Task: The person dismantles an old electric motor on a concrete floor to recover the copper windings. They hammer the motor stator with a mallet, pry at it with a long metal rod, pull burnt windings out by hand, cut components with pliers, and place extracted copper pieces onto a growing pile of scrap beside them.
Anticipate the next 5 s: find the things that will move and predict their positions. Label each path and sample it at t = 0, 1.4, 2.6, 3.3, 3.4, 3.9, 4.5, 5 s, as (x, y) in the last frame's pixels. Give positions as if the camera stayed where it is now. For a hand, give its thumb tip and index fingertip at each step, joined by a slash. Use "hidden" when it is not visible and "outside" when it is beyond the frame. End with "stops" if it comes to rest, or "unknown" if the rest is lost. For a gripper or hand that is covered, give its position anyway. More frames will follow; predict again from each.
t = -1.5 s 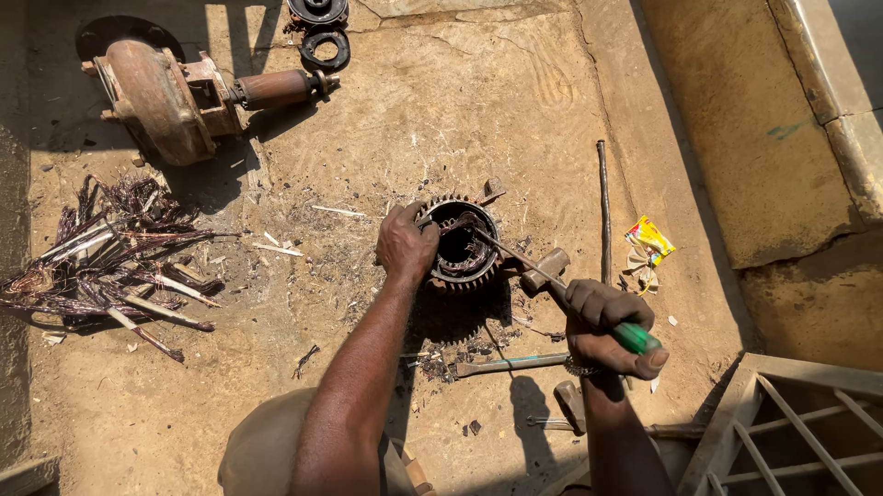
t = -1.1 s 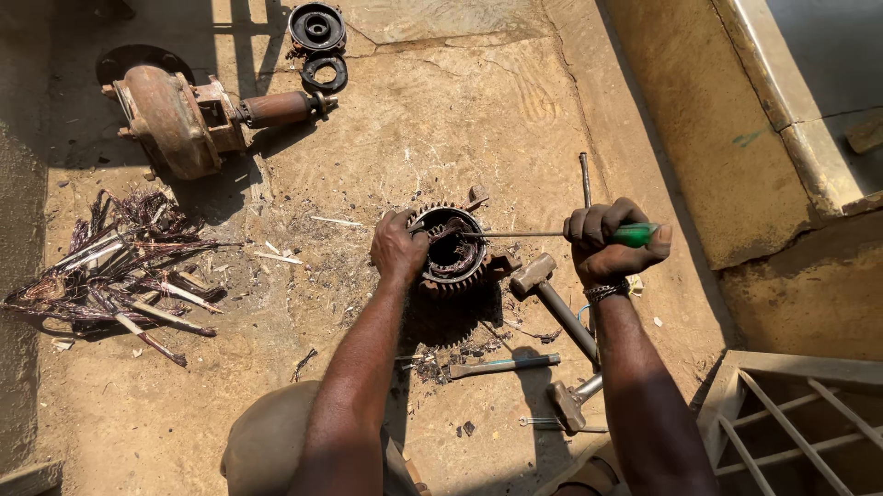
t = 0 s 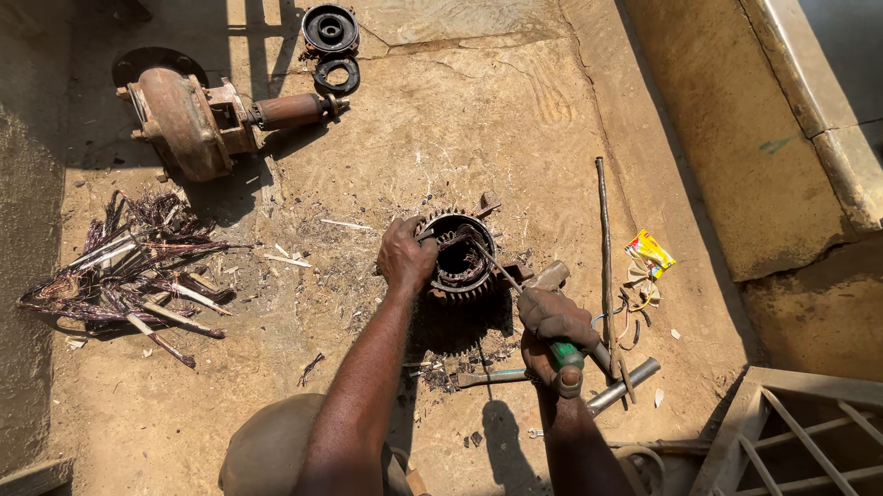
green-handled screwdriver: (527, 300) (535, 271) (562, 298) (578, 257) (569, 252) (539, 296) (497, 323) (618, 304)
teal-handled cutting pliers: hidden (423, 235) (429, 208) (424, 235) (423, 235) (421, 239) (416, 235) (412, 231)
left hand: (424, 245)/(415, 222) (419, 246)/(414, 221) (434, 214)/(427, 203) (445, 230)/(421, 231) (445, 231)/(420, 233) (440, 233)/(417, 235) (437, 230)/(409, 234) (432, 225)/(406, 226)
right hand: (575, 376)/(544, 341) (577, 319)/(547, 304) (549, 281)/(558, 284) (683, 274)/(624, 275) (668, 265)/(614, 269) (608, 343)/(575, 334) (518, 397)/(510, 382) (660, 250)/(647, 256)

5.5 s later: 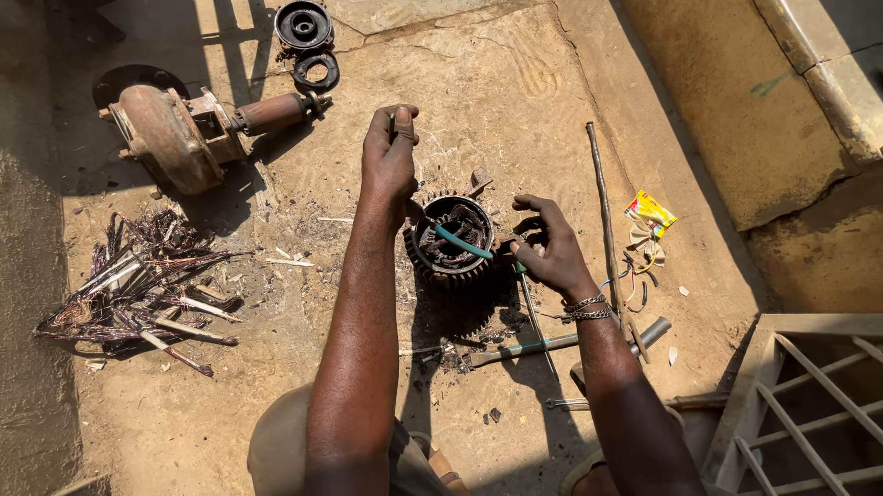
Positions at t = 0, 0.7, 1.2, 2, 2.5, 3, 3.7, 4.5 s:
teal-handled cutting pliers: (444, 233) (491, 220) (476, 215) (468, 213) (481, 201) hidden hidden (508, 228)
left hand: (407, 113)/(413, 117) (476, 159)/(472, 131) (456, 172)/(456, 157) (447, 183)/(448, 174) (510, 223)/(431, 159) (494, 206)/(440, 164) (477, 192)/(464, 182) (446, 234)/(432, 236)
right hand: (518, 247)/(523, 205) (521, 219)/(519, 225) (505, 216)/(511, 220) (481, 193)/(481, 188) (466, 201)/(453, 149) (444, 213)/(443, 177) (454, 197)/(453, 189) (511, 230)/(520, 188)

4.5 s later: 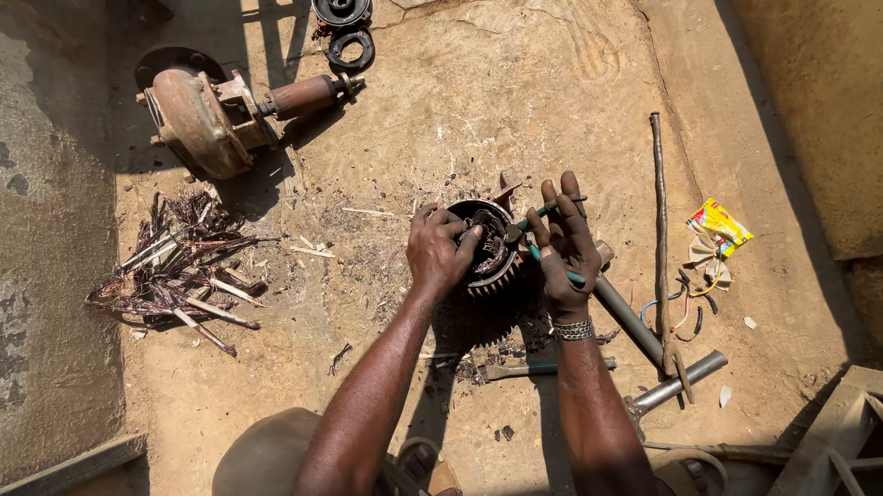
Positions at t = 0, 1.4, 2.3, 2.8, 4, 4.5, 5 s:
teal-handled cutting pliers: (538, 240) (509, 247) (521, 246) (506, 253) (569, 260) (575, 260) (563, 265)
left hand: (476, 233)/(462, 233) (497, 230)/(485, 233) (493, 221)/(483, 226) (498, 222)/(484, 223) (487, 221)/(479, 233) (488, 217)/(476, 204) (522, 279)/(528, 197)
right hand: (542, 243)/(556, 195) (503, 241)/(544, 211) (540, 252)/(549, 238) (492, 273)/(548, 216) (636, 237)/(650, 244) (596, 245)/(613, 250) (575, 257)/(588, 245)

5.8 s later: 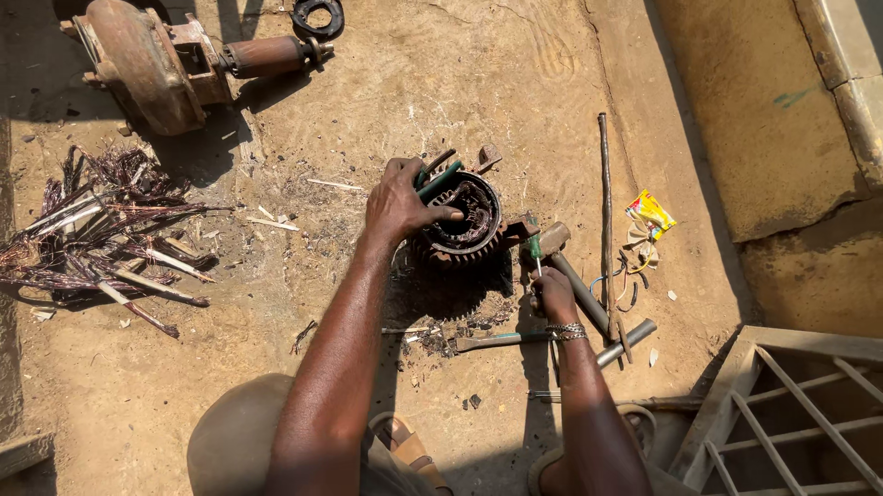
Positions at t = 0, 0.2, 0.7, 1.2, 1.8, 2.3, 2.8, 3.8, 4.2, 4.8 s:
green-handled screwdriver: (539, 280) (618, 250) (568, 262) (522, 317) (505, 313) (490, 163) (558, 197) (458, 121) (632, 204) (562, 315)
teal-handled cutting pliers: (433, 178) (439, 178) (449, 181) (446, 182) (444, 182) (441, 200) (439, 186) (429, 194) (437, 191) (445, 140)
left hand: (458, 209)/(414, 163) (466, 203)/(421, 172) (467, 195)/(428, 175) (463, 199)/(426, 177) (460, 201)/(425, 179) (462, 202)/(425, 188) (454, 212)/(423, 172) (431, 213)/(417, 171) (437, 210)/(433, 166) (476, 172)/(451, 136)
right hand: (537, 270)/(535, 269) (611, 245)/(607, 243) (636, 257)/(598, 257) (541, 364)/(549, 354) (502, 358)/(531, 345) (467, 137)/(488, 164) (618, 137)/(599, 169) (438, 72)/(448, 95) (656, 144)/(660, 185) (517, 269)/(524, 250)

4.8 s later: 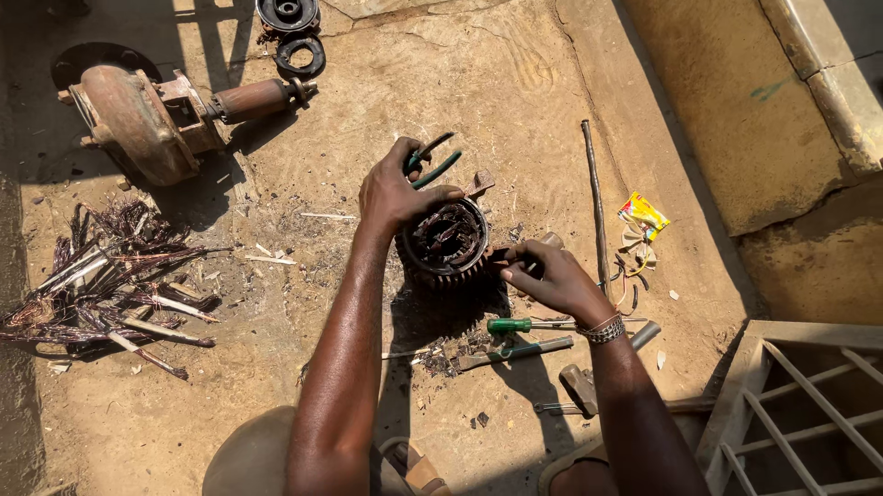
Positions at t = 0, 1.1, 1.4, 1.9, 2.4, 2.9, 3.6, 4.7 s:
teal-handled cutting pliers: (428, 164) (483, 221) (496, 231) (503, 229) (500, 233) (495, 228) (488, 220) (527, 221)
left hand: (460, 192)/(434, 159) (481, 182)/(469, 143) (488, 168)/(481, 143) (526, 241)/(488, 162) (517, 257)/(479, 168) (497, 206)/(484, 191) (447, 234)/(445, 212) (446, 242)/(445, 233)
right hand: (512, 283)/(518, 262) (511, 249)/(513, 244) (515, 247)/(518, 245) (493, 231)/(503, 167) (470, 215)/(483, 180) (463, 195)/(452, 192) (497, 203)/(504, 212) (545, 228)/(575, 177)

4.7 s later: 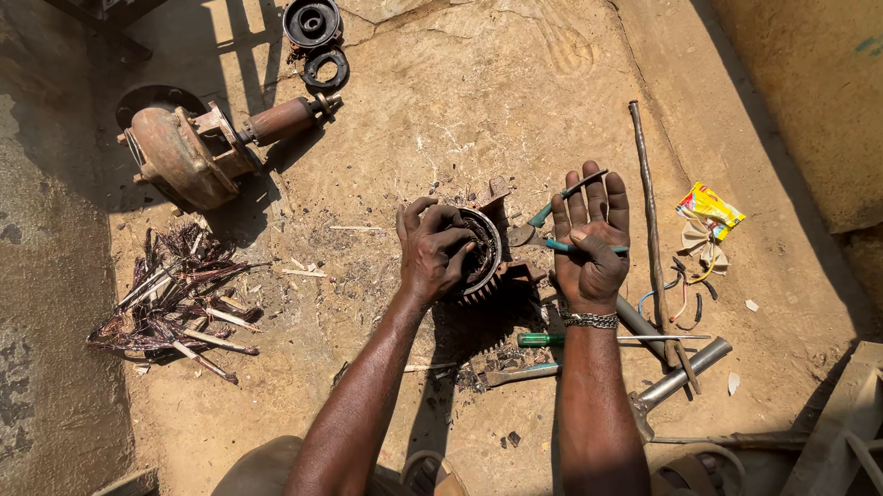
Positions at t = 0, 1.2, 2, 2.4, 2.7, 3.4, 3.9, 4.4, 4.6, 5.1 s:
teal-handled cutting pliers: (552, 229) (546, 253) (506, 235) (494, 241) (551, 245) (509, 241) (520, 227) (509, 241) stops
left hand: (473, 250)/(470, 240) (485, 251)/(480, 240) (466, 246)/(454, 245) (464, 247)/(457, 239) (483, 245)/(474, 238) (468, 260)/(463, 247) (517, 216)/(517, 189) (504, 173)/(502, 151) (503, 172)/(501, 147) (515, 170)/(516, 142)
right hand: (572, 236)/(609, 174) (617, 276)/(638, 196) (512, 262)/(521, 196) (494, 266)/(497, 198) (554, 278)/(592, 194) (516, 271)/(538, 200) (525, 252)/(530, 198) (535, 273)/(534, 260) (528, 274)/(528, 262) (528, 267)/(523, 263)

